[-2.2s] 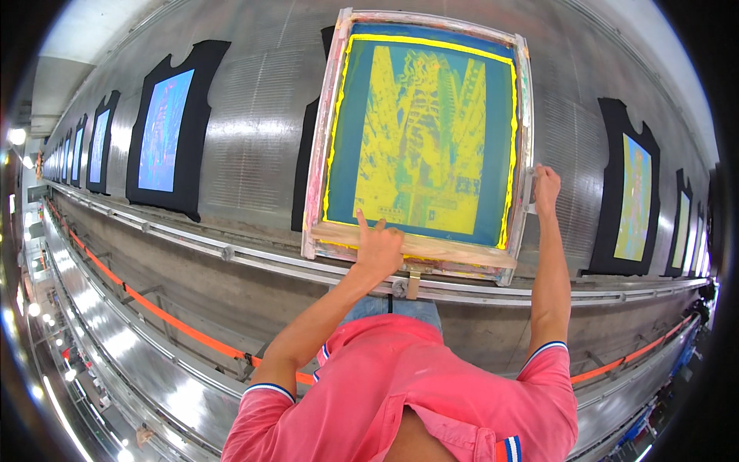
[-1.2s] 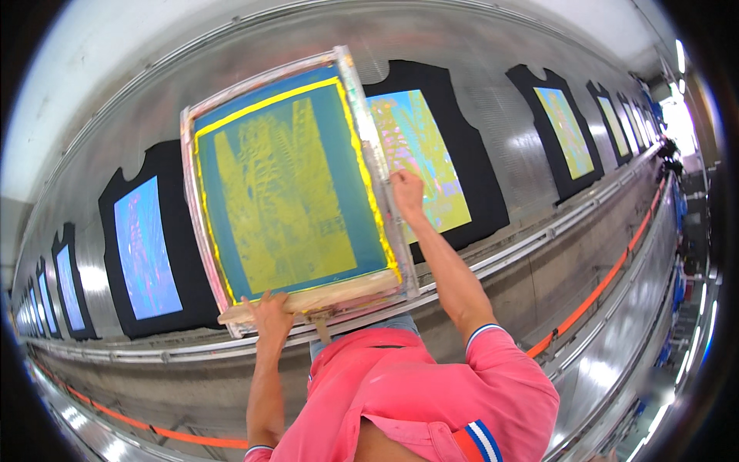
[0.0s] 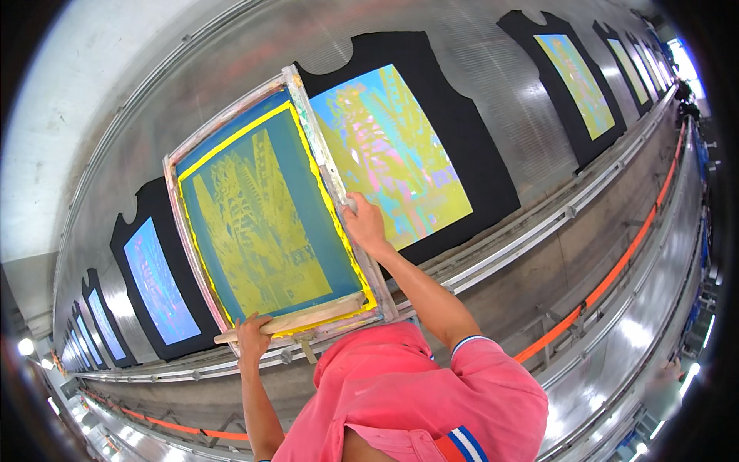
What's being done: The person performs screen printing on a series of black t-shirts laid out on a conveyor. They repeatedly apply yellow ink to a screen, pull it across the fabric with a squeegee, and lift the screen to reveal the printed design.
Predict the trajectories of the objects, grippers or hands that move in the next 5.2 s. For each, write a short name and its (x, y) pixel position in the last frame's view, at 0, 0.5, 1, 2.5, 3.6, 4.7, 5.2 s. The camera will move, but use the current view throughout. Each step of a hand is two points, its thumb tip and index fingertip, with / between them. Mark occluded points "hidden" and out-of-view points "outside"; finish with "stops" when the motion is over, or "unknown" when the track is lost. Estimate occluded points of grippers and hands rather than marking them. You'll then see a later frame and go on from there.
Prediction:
wooden squeegee: (293, 320) (293, 319) (295, 328) (291, 315) (293, 316) (300, 305) (297, 299)
left hand: (272, 332)/(271, 319) (269, 330)/(270, 315) (268, 335)/(273, 325) (265, 326)/(265, 317) (271, 327)/(271, 317) (281, 317)/(283, 307) (276, 309)/(282, 302)
right hand: (346, 209)/(350, 197) (346, 209)/(350, 197) (348, 214)/(351, 202) (344, 194)/(343, 195) (348, 192)/(351, 192) (344, 197)/(348, 195) (340, 199)/(340, 197)

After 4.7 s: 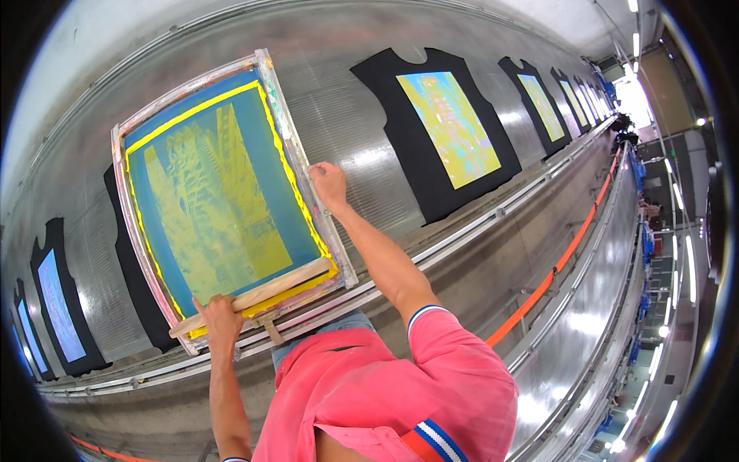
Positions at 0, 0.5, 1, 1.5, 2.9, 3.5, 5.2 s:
screen printing frame with blue mesh: (222, 196) (224, 206) (221, 207) (224, 213) stops
wooden squeegee: (254, 296) (248, 293) (255, 299) (249, 285) (200, 156) (191, 123) (200, 155)
left hand: (231, 310)/(234, 299) (224, 304)/(230, 296) (235, 312)/(238, 299) (229, 295)/(228, 290) (184, 163)/(188, 156) (168, 140)/(170, 131) (157, 181)/(162, 173)
right hand: (311, 169)/(314, 170) (305, 176)/(303, 176) (308, 178)/(307, 178) (310, 175)/(310, 176) (330, 173)/(332, 171) (243, 104)/(241, 98) (254, 125)/(249, 125)

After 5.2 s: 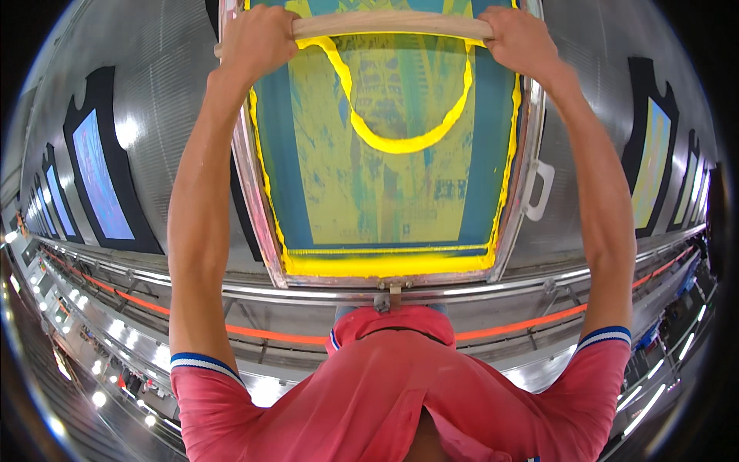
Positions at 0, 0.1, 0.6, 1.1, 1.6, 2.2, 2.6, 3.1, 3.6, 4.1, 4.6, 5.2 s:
screen printing frame with blue mesh: (383, 129) (383, 129) (383, 129) (383, 129) (386, 119) (379, 111) (263, 122) (129, 153) (130, 153) (134, 152) stops
wooden squeegee: (386, 23) (388, 62) (389, 202) (389, 265) (392, 260) (375, 274) (273, 272) (156, 244) (152, 236) (151, 232) (155, 216) (111, 144)
left hand: (280, 36)/(292, 24) (288, 73)/(301, 58) (304, 208)/(318, 191) (326, 269)/(328, 255) (365, 264)/(370, 250) (362, 277)/(363, 270) (261, 270)/(263, 269) (144, 250)/(144, 241) (138, 242)/(139, 235) (138, 239)/(140, 231) (140, 223)/(141, 215) (104, 150)/(107, 146)
right hand: (500, 34)/(486, 25) (499, 74)/(488, 66) (480, 208)/(473, 196) (456, 272)/(457, 260) (535, 145)/(539, 134) (570, 142)/(565, 136) (495, 141)/(497, 137) (168, 153)/(178, 145) (167, 156)/(174, 149) (173, 148)/(179, 143) (176, 144)/(181, 141) (126, 146)/(131, 130)

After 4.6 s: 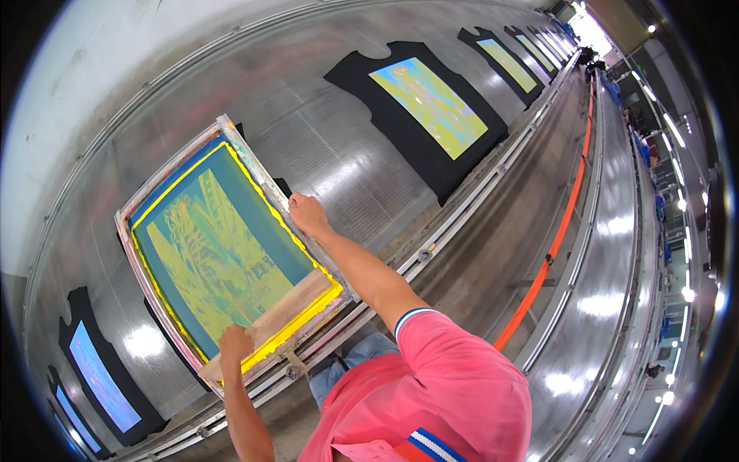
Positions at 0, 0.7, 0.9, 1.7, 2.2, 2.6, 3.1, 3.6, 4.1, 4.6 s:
screen printing frame with blue mesh: (226, 252) (226, 252) (226, 252) (226, 252) (226, 252) (226, 252) (221, 257) (225, 256) (171, 285) (115, 335)
wooden squeegee: (268, 325) (202, 235) (174, 199) (189, 221) (241, 301) (275, 339) (276, 337) (278, 340) (231, 381) (174, 411)
left hand: (249, 342)/(246, 335) (188, 249)/(187, 249) (157, 223)/(155, 219) (155, 254)/(159, 245) (205, 335)/(206, 325) (244, 371)/(238, 360) (261, 353)/(257, 339) (265, 355)/(263, 348) (220, 392)/(218, 391) (153, 424)/(154, 418)
right hand: (294, 201)/(293, 204) (242, 209)/(239, 202) (219, 164)/(218, 162) (234, 182)/(232, 181) (290, 263)/(285, 261) (326, 308)/(316, 300) (301, 197)/(302, 193) (310, 181)/(312, 177) (247, 218)/(256, 209) (141, 314)/(150, 304)

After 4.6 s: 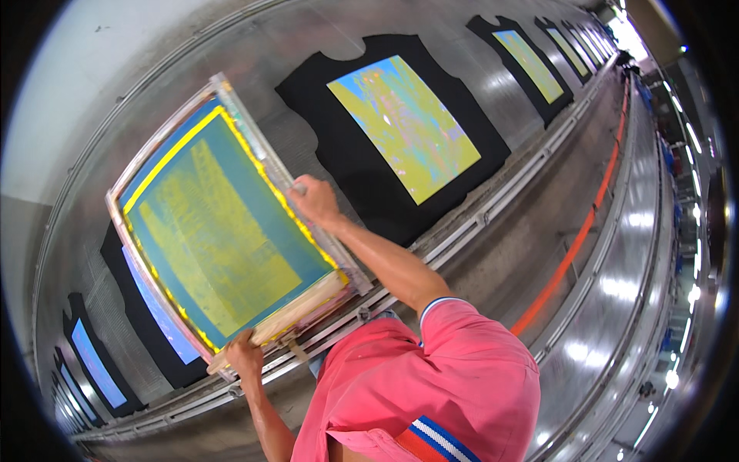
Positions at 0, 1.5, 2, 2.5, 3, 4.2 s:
screen printing frame with blue mesh: (222, 229) (220, 246) stops
wooden squeegee: (283, 320) (254, 328) (231, 355) (229, 365) (230, 360) (256, 308)
left hand: (249, 342)/(252, 332) (237, 335)/(236, 331) (215, 356)/(208, 352) (214, 366)/(205, 358) (217, 366)/(212, 357) (235, 323)/(234, 323)
right hand: (291, 191)/(298, 184) (273, 217)/(275, 217) (261, 235)/(257, 230) (259, 244)/(258, 230) (261, 242)/(259, 229) (285, 208)/(285, 205)

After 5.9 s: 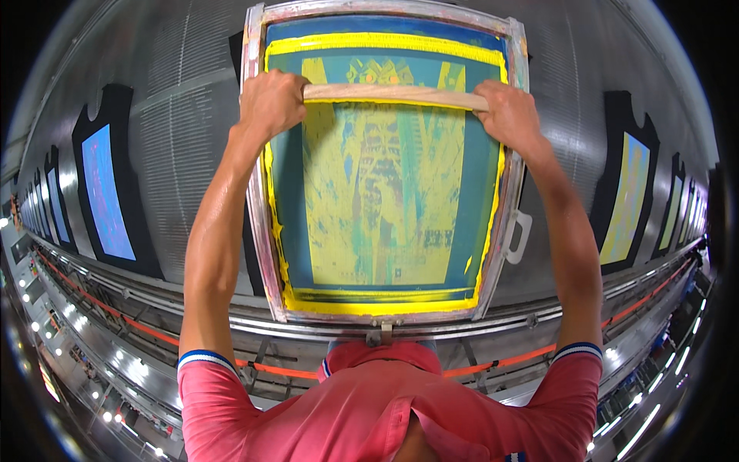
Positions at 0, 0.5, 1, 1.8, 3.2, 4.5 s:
screen printing frame with blue mesh: (385, 164) (385, 164) (385, 164) (389, 174) (122, 196) (118, 191)
wooden squeegee: (386, 95) (386, 249) (381, 303) (383, 306) (147, 268) (147, 240)
left hand: (294, 97)/(305, 89) (305, 247)/(315, 237) (314, 299)/(319, 289) (364, 307)/(364, 304) (129, 271)/(132, 262) (129, 240)/(131, 233)
right hand: (484, 108)/(482, 99) (469, 254)/(466, 250) (447, 309)/(450, 290) (541, 188)/(539, 182) (162, 200)/(173, 193) (150, 195)/(164, 186)

